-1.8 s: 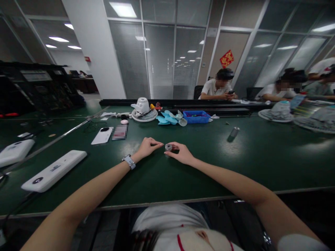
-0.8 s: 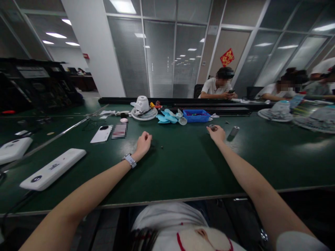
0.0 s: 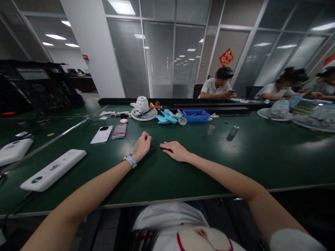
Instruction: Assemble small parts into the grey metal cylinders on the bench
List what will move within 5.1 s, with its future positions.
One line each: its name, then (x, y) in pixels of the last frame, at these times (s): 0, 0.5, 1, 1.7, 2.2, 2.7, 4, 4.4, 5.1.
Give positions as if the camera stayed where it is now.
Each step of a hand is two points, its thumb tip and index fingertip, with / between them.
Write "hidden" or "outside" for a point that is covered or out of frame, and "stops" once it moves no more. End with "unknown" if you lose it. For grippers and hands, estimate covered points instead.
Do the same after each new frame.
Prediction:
grey metal cylinder: (211, 130) (211, 130) (211, 130) (211, 130) (211, 130) (212, 129) (170, 146) (170, 146) (215, 130)
left hand: (150, 137)/(149, 139) (151, 136)/(149, 138) (152, 136)/(150, 139) (152, 136)/(150, 139) (152, 137)/(150, 140) (150, 138)/(150, 140) (169, 141)/(170, 140) (163, 147)/(164, 146) (153, 138)/(154, 137)
right hand: (163, 152)/(157, 147) (193, 130)/(189, 129) (212, 126)/(209, 123) (212, 124)/(211, 123) (212, 125)/(212, 123) (208, 127)/(212, 127) (165, 153)/(169, 146) (166, 152)/(169, 145) (211, 131)/(219, 128)

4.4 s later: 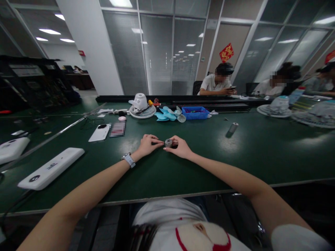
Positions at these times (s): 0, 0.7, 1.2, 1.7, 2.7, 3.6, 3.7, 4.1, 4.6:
grey metal cylinder: (169, 143) (214, 127) stops
left hand: (162, 144)/(163, 144) (152, 136)/(153, 134) stops
right hand: (165, 150)/(168, 142) (211, 128)/(218, 125) (162, 149)/(157, 145) (189, 128)/(183, 125) (216, 120)/(214, 119) (214, 123)/(217, 123) (213, 124)/(217, 124) (211, 126)/(217, 126) (209, 124)/(214, 124)

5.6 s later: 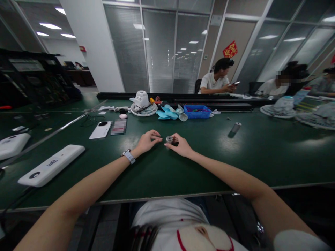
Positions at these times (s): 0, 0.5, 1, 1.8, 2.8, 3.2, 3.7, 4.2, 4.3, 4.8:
grey metal cylinder: (169, 140) (217, 126) (217, 127) (217, 127) (217, 127) (217, 127) (217, 127) (219, 127) (220, 127) (195, 127)
left hand: (162, 140)/(160, 136) (153, 131)/(152, 132) (151, 130)/(149, 131) (151, 131)/(150, 131) (152, 131)/(150, 131) (152, 132)/(150, 132) (152, 132)/(150, 132) (152, 132)/(150, 132) (151, 132)/(149, 131) (159, 133)/(160, 129)
right hand: (166, 145)/(169, 140) (212, 125)/(217, 124) (174, 138)/(171, 131) (166, 140)/(164, 136) (221, 122)/(219, 119) (221, 123)/(217, 122) (215, 124)/(220, 121) (214, 126)/(221, 126) (215, 126)/(222, 126) (190, 127)/(196, 125)

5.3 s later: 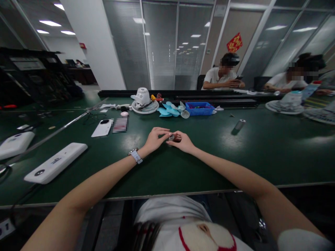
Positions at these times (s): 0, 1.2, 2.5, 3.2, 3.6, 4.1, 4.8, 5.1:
grey metal cylinder: (171, 137) (228, 125) hidden hidden hidden hidden (225, 122) (174, 133)
left hand: (170, 135)/(171, 134) (151, 130)/(154, 129) (151, 132)/(154, 135) (151, 132)/(155, 134) (151, 132)/(155, 134) (151, 132)/(155, 134) (154, 132)/(158, 131) (169, 134)/(173, 129)
right hand: (167, 144)/(170, 137) (224, 123)/(232, 121) (226, 120)/(224, 117) (230, 121)/(227, 118) (230, 120)/(228, 118) (230, 121)/(228, 118) (217, 120)/(224, 121) (170, 138)/(173, 133)

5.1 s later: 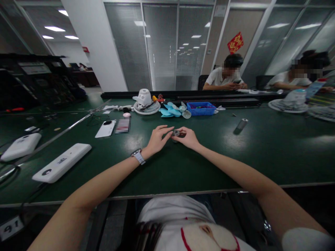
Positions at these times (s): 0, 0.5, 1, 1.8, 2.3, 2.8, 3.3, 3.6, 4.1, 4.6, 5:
grey metal cylinder: (176, 133) (172, 137) (207, 121) (229, 124) (229, 124) hidden hidden hidden (230, 122) (220, 121) (212, 121)
left hand: (171, 134)/(175, 129) (170, 131)/(170, 128) (163, 132)/(162, 130) (156, 129)/(158, 131) (158, 129)/(159, 132) (158, 129)/(159, 132) (158, 129)/(159, 132) (158, 129)/(159, 132) (158, 129)/(159, 132) (158, 129)/(160, 132) (161, 130)/(162, 133)
right hand: (172, 138)/(175, 133) (169, 143)/(172, 137) (201, 122)/(207, 120) (166, 146)/(160, 140) (211, 118)/(206, 115) (230, 120)/(226, 117) (231, 119)/(229, 117) (231, 119)/(228, 117) (227, 121)/(227, 118) unknown

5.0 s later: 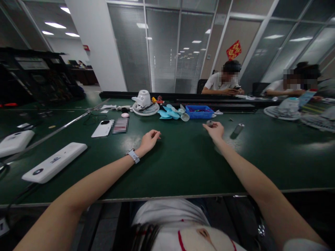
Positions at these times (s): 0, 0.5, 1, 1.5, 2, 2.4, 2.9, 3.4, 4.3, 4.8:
grey metal cylinder: (210, 124) (172, 142) (174, 139) (224, 129) stops
left hand: (160, 132)/(160, 134) (171, 139)/(172, 138) (163, 144)/(164, 140) (151, 129)/(152, 132) stops
right hand: (203, 126)/(210, 124) (166, 149)/(168, 142) (171, 144)/(174, 136) (219, 128)/(229, 126) (161, 151)/(156, 146) (194, 128)/(191, 125) (225, 121)/(223, 117) (227, 121)/(225, 118) (229, 119)/(228, 117) (208, 135)/(213, 132)

